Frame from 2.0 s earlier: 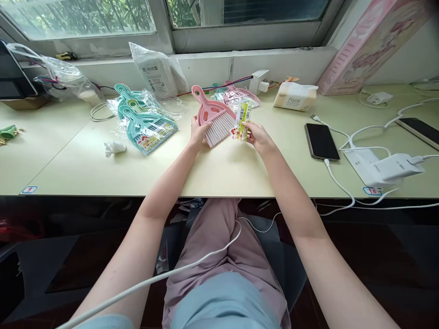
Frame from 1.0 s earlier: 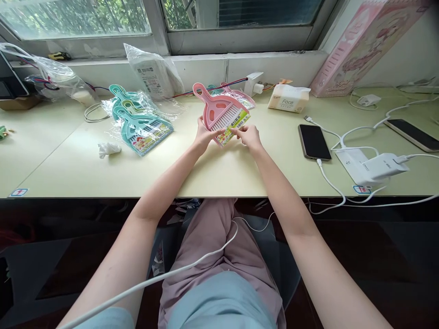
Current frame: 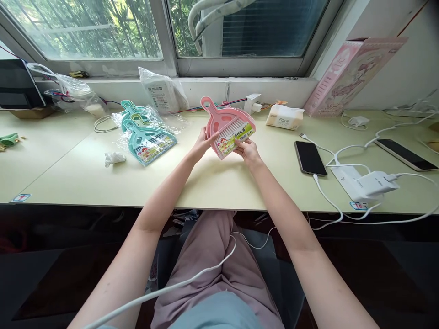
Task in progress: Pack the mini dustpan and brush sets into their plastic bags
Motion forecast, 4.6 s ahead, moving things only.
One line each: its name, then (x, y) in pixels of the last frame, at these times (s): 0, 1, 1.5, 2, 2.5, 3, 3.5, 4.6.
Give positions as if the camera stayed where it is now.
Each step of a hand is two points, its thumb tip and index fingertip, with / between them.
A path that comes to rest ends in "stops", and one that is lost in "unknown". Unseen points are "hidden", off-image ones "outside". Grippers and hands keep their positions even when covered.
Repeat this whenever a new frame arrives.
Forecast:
pink mini dustpan and brush set: (227, 126) (228, 127) (233, 126) (232, 131) (231, 136) (224, 144) (228, 130) (238, 121)
colourful paper label card: (234, 139) (234, 140) (241, 139) (241, 141) (243, 142) (235, 147) (237, 140) (243, 136)
clear plastic bag: (175, 122) (191, 127) (198, 137) (194, 144) (191, 136) (198, 124) (204, 117) (233, 110)
left hand: (216, 130)/(211, 122) (204, 140)/(205, 139) (210, 145)/(214, 138) (207, 143)/(202, 137) (197, 137)/(197, 138) (207, 134)/(209, 135) (203, 124)/(194, 111) (231, 137)/(218, 128)
right hand: (232, 139)/(236, 137) (233, 141)/(238, 139) (240, 140)/(243, 138) (239, 142)/(242, 140) (240, 144)/(241, 140) (234, 147)/(236, 142) (234, 140)/(238, 137) (240, 136)/(244, 135)

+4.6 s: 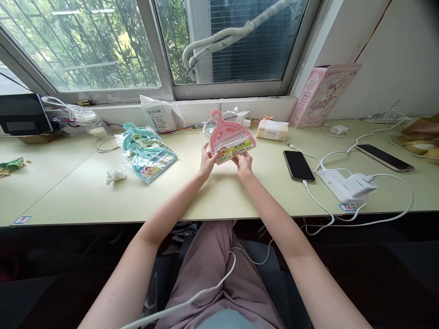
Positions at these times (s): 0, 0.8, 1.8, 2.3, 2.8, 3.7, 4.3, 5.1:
pink mini dustpan and brush set: (230, 136) (231, 138) (231, 134) (240, 132) (229, 136) (226, 138) (227, 140) (204, 136)
colourful paper label card: (235, 149) (233, 154) (235, 147) (242, 144) (234, 150) (233, 149) (233, 151) (209, 144)
clear plastic bag: (223, 128) (227, 130) (228, 128) (237, 129) (228, 134) (226, 140) (227, 142) (206, 139)
left hand: (224, 151)/(212, 143) (225, 153)/(214, 142) (224, 151)/(211, 139) (223, 148)/(219, 143) (223, 149)/(225, 147) (227, 154)/(218, 141) (228, 158)/(221, 142) (202, 152)/(200, 140)
right hand: (233, 150)/(236, 148) (249, 145)/(245, 146) (233, 149)/(236, 146) (240, 150)/(243, 143) (232, 151)/(235, 146) (232, 151)/(234, 148) (232, 155)/(234, 150) (233, 154)/(231, 156)

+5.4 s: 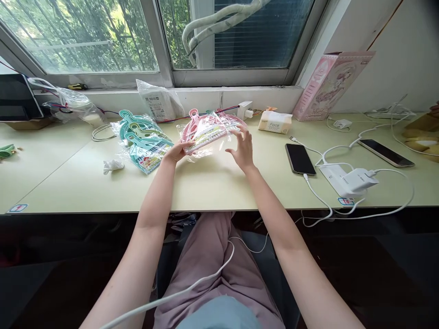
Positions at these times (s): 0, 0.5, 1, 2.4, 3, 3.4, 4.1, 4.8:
pink mini dustpan and brush set: (204, 132) (206, 139) (212, 139) (227, 130) (222, 129) (220, 132) stops
colourful paper label card: (208, 140) (210, 146) (216, 146) (227, 139) (221, 140) (218, 144) (221, 145) (222, 146)
clear plastic bag: (206, 138) (207, 143) (213, 141) (226, 130) (221, 131) (220, 133) stops
left hand: (195, 144)/(196, 136) (199, 151)/(200, 144) (204, 153)/(206, 148) (220, 148)/(219, 138) (207, 136)/(197, 128) (211, 143)/(206, 138) (219, 143)/(212, 140) (211, 136)/(210, 137)
right hand: (227, 147)/(227, 135) (223, 147)/(223, 149) (230, 142)/(229, 145) (240, 143)/(240, 142) (233, 144)/(233, 142) (229, 142)/(232, 141) (226, 145)/(235, 138) unknown

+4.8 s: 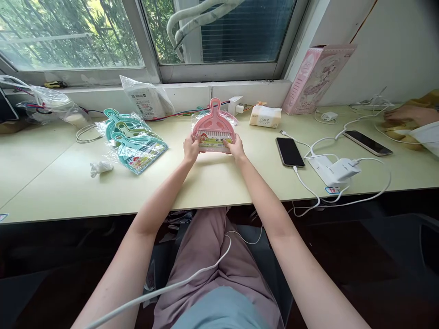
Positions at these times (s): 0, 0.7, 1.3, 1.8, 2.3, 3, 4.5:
pink mini dustpan and brush set: (214, 129) (170, 135) (143, 156) (142, 141) (143, 148) stops
colourful paper label card: (213, 143) (173, 146) (149, 165) (148, 146) (149, 156) stops
clear plastic bag: (214, 131) (170, 137) (143, 157) (142, 142) (143, 149) stops
pink mini dustpan: (222, 119) (222, 119) (222, 119) (222, 119) (219, 123) (219, 151) (215, 134)
pink mini brush with white bristles: (216, 118) (216, 118) (216, 118) (216, 118) (216, 122) (216, 150) (214, 133)
colourful paper label card: hidden (222, 125) (222, 125) (222, 125) (222, 130) (219, 161) (218, 142)
clear plastic bag: (219, 120) (219, 120) (219, 120) (219, 120) (218, 125) (216, 154) (213, 138)
left hand: (202, 133)/(200, 134) (147, 146)/(151, 147) (163, 153)/(162, 144) (148, 138)/(152, 137) (150, 139)/(155, 139) (197, 159)/(199, 162) (201, 138)/(200, 140)

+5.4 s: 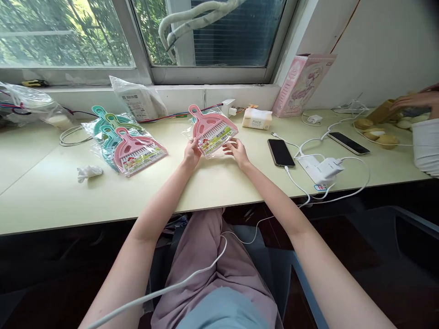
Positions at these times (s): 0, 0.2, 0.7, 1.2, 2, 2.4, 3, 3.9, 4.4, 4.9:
pink mini dustpan: (213, 130) (219, 132) (218, 144) (224, 140) (228, 151) (221, 156) (195, 160) (188, 163) stops
pink mini brush with white bristles: (211, 130) (217, 132) (216, 143) (221, 140) (225, 149) (221, 154) (231, 159) stops
colourful paper label card: (218, 139) (224, 142) (226, 152) (230, 149) (256, 158) stops
clear plastic bag: (213, 134) (218, 136) (196, 130) (160, 135) stops
left hand: (198, 137)/(199, 138) (205, 140)/(205, 140) (177, 136)/(187, 137) (209, 138)/(214, 142) (220, 142)/(219, 144) (216, 144)/(217, 137) (184, 146)/(185, 144) (156, 131)/(163, 137) (141, 131)/(151, 133) (179, 133)/(180, 136)
right hand: (225, 141)/(227, 142) (229, 140)/(232, 141) (228, 145)/(234, 141) (230, 142)/(235, 141) (223, 141)/(222, 142) (232, 135)/(229, 148) (240, 141)/(238, 149) (250, 136)/(250, 131) (265, 138)/(261, 133) (249, 138)/(245, 137)

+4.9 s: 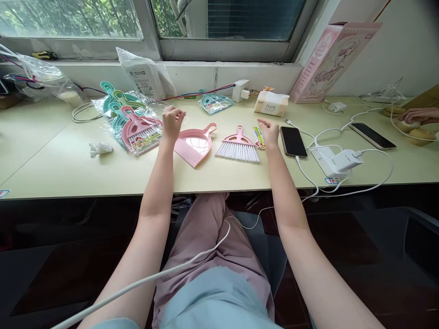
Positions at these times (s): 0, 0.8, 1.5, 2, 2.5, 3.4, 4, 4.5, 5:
pink mini dustpan: (194, 145) (199, 119) (231, 136) (231, 139) (229, 139) (208, 122) (208, 116) (223, 119) (228, 122)
pink mini brush with white bristles: (238, 145) (234, 141) (230, 134) (231, 136) (229, 137) (207, 122) (207, 115) (221, 118) (226, 122)
colourful paper label card: (259, 137) (259, 137) (259, 137) (259, 137) (259, 137) (254, 139) (244, 127) (236, 130) (233, 133)
left hand: (185, 113)/(186, 116) (192, 110)/(192, 106) (226, 125)/(228, 118) (225, 125)/(227, 124) (226, 127)/(229, 126) (206, 123)/(201, 119) (206, 121)/(198, 115) (221, 124)/(216, 112) (226, 137)/(224, 117)
right hand: (260, 123)/(255, 122) (241, 128)/(238, 125) (237, 124)/(242, 117) (235, 127)/(234, 131) (237, 123)/(234, 128) (249, 143)/(255, 134) (240, 127)/(243, 127) (237, 128)/(242, 132) (235, 131)/(242, 138)

